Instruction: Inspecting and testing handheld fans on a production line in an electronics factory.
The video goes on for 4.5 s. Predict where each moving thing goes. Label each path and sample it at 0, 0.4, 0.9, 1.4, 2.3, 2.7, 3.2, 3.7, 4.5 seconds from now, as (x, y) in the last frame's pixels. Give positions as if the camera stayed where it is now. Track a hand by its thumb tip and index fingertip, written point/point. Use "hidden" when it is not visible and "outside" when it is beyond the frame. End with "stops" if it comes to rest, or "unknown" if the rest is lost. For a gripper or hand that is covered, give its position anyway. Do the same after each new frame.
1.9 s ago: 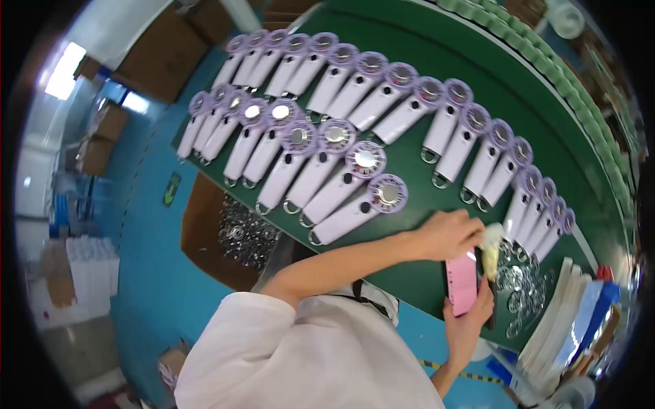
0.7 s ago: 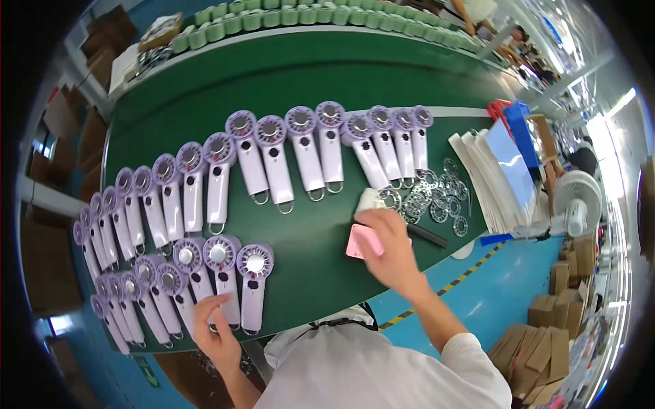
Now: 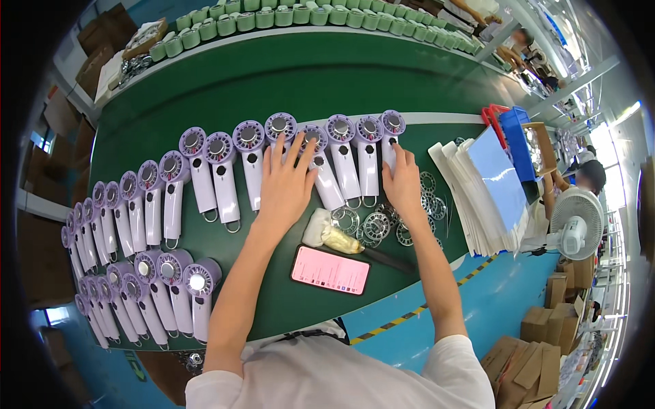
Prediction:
lilac handheld fan: (391, 139) (394, 139) (393, 141) (410, 140) (414, 141) (412, 141) (531, 194) (552, 219) (536, 222)
lilac handheld fan: (368, 153) (368, 153) (368, 153) (376, 134) (373, 141) (364, 145) (486, 210) (514, 255) (485, 289)
left hand: (313, 170)/(312, 142) (312, 166)/(312, 141) (312, 165)/(312, 143) (394, 148)/(393, 155) (390, 129)/(385, 135) (370, 148)/(365, 144) (490, 218)/(457, 200) (508, 265)/(486, 231) (484, 296)/(459, 269)
right hand: (386, 164)/(396, 145) (390, 169)/(399, 148) (384, 151)/(397, 144) (411, 140)/(405, 143) (417, 136)/(403, 132) (415, 144)/(400, 142) (515, 210)/(491, 196) (535, 229)/(509, 209) (520, 233)/(494, 218)

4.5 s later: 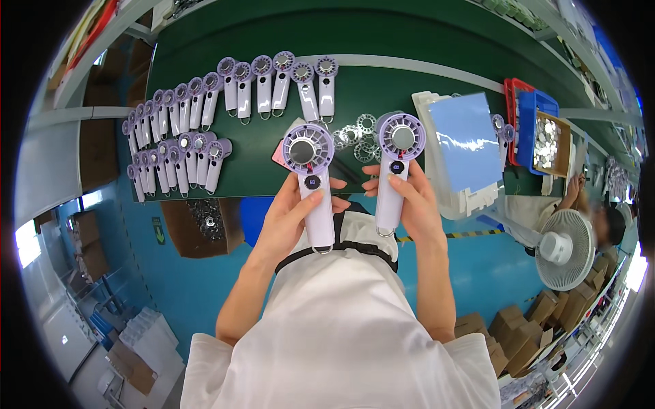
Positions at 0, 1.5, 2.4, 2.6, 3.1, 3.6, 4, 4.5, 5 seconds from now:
lilac handheld fan: (395, 169) (379, 85) (378, 86) (377, 84) (367, 73) stops
lilac handheld fan: (312, 183) (256, 169) (252, 169) (251, 168) (250, 169) (246, 160) stops
lilac handheld fan: (326, 85) (326, 85) (326, 85) (326, 85) (326, 85) (326, 85) (331, 94) (360, 109) (354, 141)
lilac handheld fan: (306, 90) (306, 90) (306, 90) (306, 90) (306, 90) (306, 90) (309, 95) (305, 119) (302, 155)
left hand: (320, 191)/(323, 172) (256, 168)/(259, 159) (252, 163)/(254, 162) (257, 162)/(255, 167) (258, 166)/(243, 166) (283, 130)/(274, 127) (318, 100)/(306, 103) (306, 129)/(308, 124) (313, 162)/(312, 149)
right hand: (393, 174)/(386, 156) (379, 89)/(376, 86) (372, 90)/(383, 86) (370, 88)/(384, 86) (349, 122)/(353, 111) (355, 128)/(359, 116) (325, 99)/(335, 99) (358, 121)/(351, 112) (355, 152)/(347, 140)

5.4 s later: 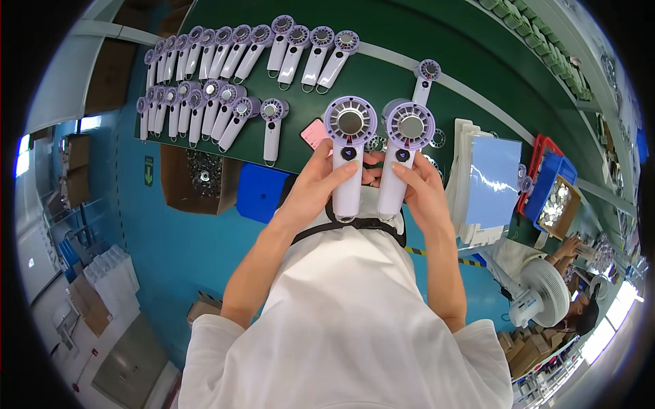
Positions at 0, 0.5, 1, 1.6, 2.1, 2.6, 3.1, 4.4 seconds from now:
lilac handheld fan: (401, 155) (397, 152) (399, 149) (400, 150) (400, 122) (395, 92) (396, 86) (412, 84)
lilac handheld fan: (348, 154) (345, 149) (350, 148) (351, 148) (350, 112) (365, 83) (368, 75) (388, 75)
left hand: (353, 163)/(356, 140) (352, 158)/(354, 134) (356, 155)/(355, 141) (356, 157)/(356, 137) (354, 116)/(356, 107) (370, 87)/(367, 85) (371, 78)/(371, 79) (368, 78)/(362, 71)
right hand: (395, 165)/(387, 149) (394, 162)/(386, 146) (394, 159)/(387, 143) (395, 160)/(386, 143) (398, 126)/(391, 116) (394, 93)/(388, 88) (394, 87)/(387, 83) (404, 87)/(415, 83)

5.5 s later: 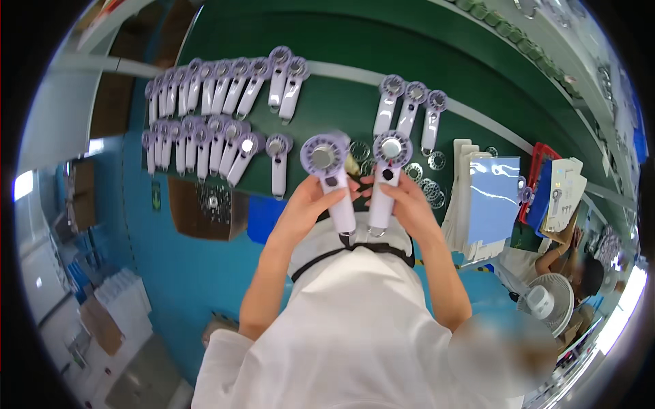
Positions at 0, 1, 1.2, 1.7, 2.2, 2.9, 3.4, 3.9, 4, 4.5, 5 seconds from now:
lilac handheld fan: (388, 176) (425, 228) (430, 230) (421, 220) (418, 218) (387, 144) (363, 111) (362, 105) (362, 105) (367, 106) (371, 102)
lilac handheld fan: (332, 181) (383, 239) (388, 238) (378, 229) (377, 224) (332, 147) (329, 106) (333, 103) (333, 102) (342, 98) (347, 96)
left hand: (343, 191)/(343, 172) (393, 249)/(398, 223) (398, 248)/(403, 224) (387, 238)/(393, 213) (386, 233)/(389, 211) (339, 151)/(336, 144) (337, 109)/(331, 107) (343, 107)/(330, 101) (342, 106)/(325, 97) (349, 105)/(335, 96) (316, 86)/(307, 84)
right hand: (383, 186)/(376, 172) (425, 231)/(419, 214) (430, 233)/(423, 216) (420, 226)/(411, 207) (415, 224)/(406, 204) (386, 145)/(379, 139) (361, 113)/(356, 109) (353, 106)/(360, 105) (350, 108)/(366, 107) (354, 109)/(375, 114) (359, 100)/(371, 109)

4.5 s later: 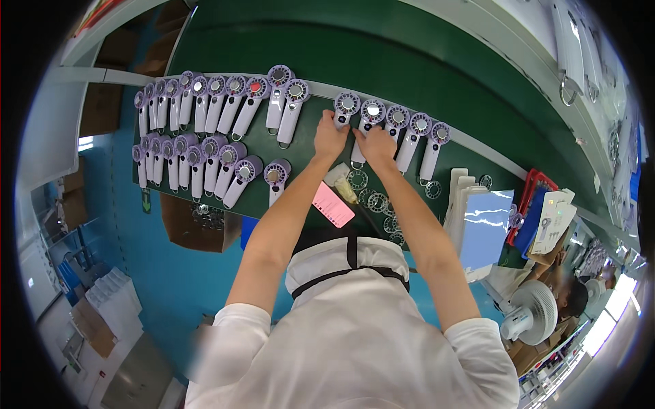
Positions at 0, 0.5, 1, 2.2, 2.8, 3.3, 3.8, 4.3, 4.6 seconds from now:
lilac handheld fan: (292, 108) (292, 108) (300, 114) (388, 265) (394, 273) (391, 269) (383, 262) (324, 162) (319, 123)
lilac handheld fan: (276, 95) (276, 95) (285, 99) (338, 261) (348, 269) (344, 269) (333, 267) (276, 250) (255, 231)
left hand: (347, 126)/(333, 116) (314, 107)/(304, 105) (294, 106)/(279, 103) (347, 266)/(344, 237) (354, 274)/(353, 242) (351, 275)/(349, 245) (341, 272)/(340, 241) (286, 253)/(282, 227) (264, 237)/(263, 215)
right hand: (353, 131)/(374, 136) (359, 125)/(371, 135) (300, 113)/(308, 113) (384, 263)/(377, 241) (391, 273)/(386, 248) (387, 271)/(382, 247) (380, 265)/(375, 242) (325, 161)/(321, 154) (317, 123)/(316, 118)

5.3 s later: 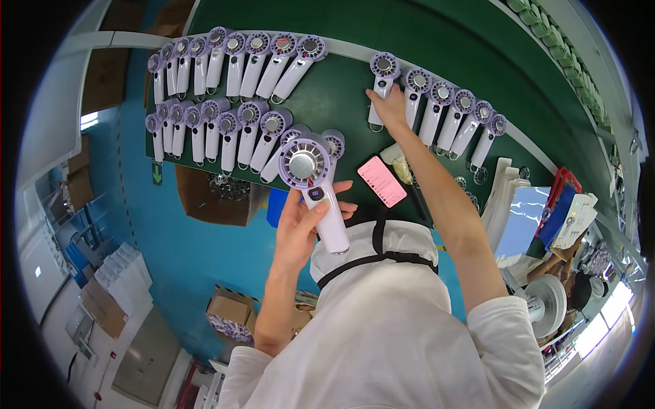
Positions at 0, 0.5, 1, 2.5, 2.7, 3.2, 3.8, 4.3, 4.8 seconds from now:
lilac handheld fan: (333, 149) (333, 149) hidden (317, 151) (310, 157) (446, 184) (469, 188) (470, 197) (470, 197)
lilac handheld fan: (317, 193) (317, 204) (354, 222) (473, 199) (479, 198) (482, 193) (483, 199) stops
left hand: (326, 201)/(322, 173) (326, 211)/(320, 179) (359, 227)/(354, 194) (323, 162)/(305, 152) (317, 167)/(298, 159) (444, 194)/(425, 176) (465, 199)/(447, 182) (389, 168)/(383, 164) (281, 79)/(269, 73)
right hand: (366, 92)/(384, 85) (371, 94)/(392, 84) (373, 220)/(364, 214) (454, 205)/(462, 205) (463, 205)/(475, 205) (469, 199)/(483, 198) (454, 216)/(462, 211) (455, 193)/(461, 186) (304, 78)/(315, 78)

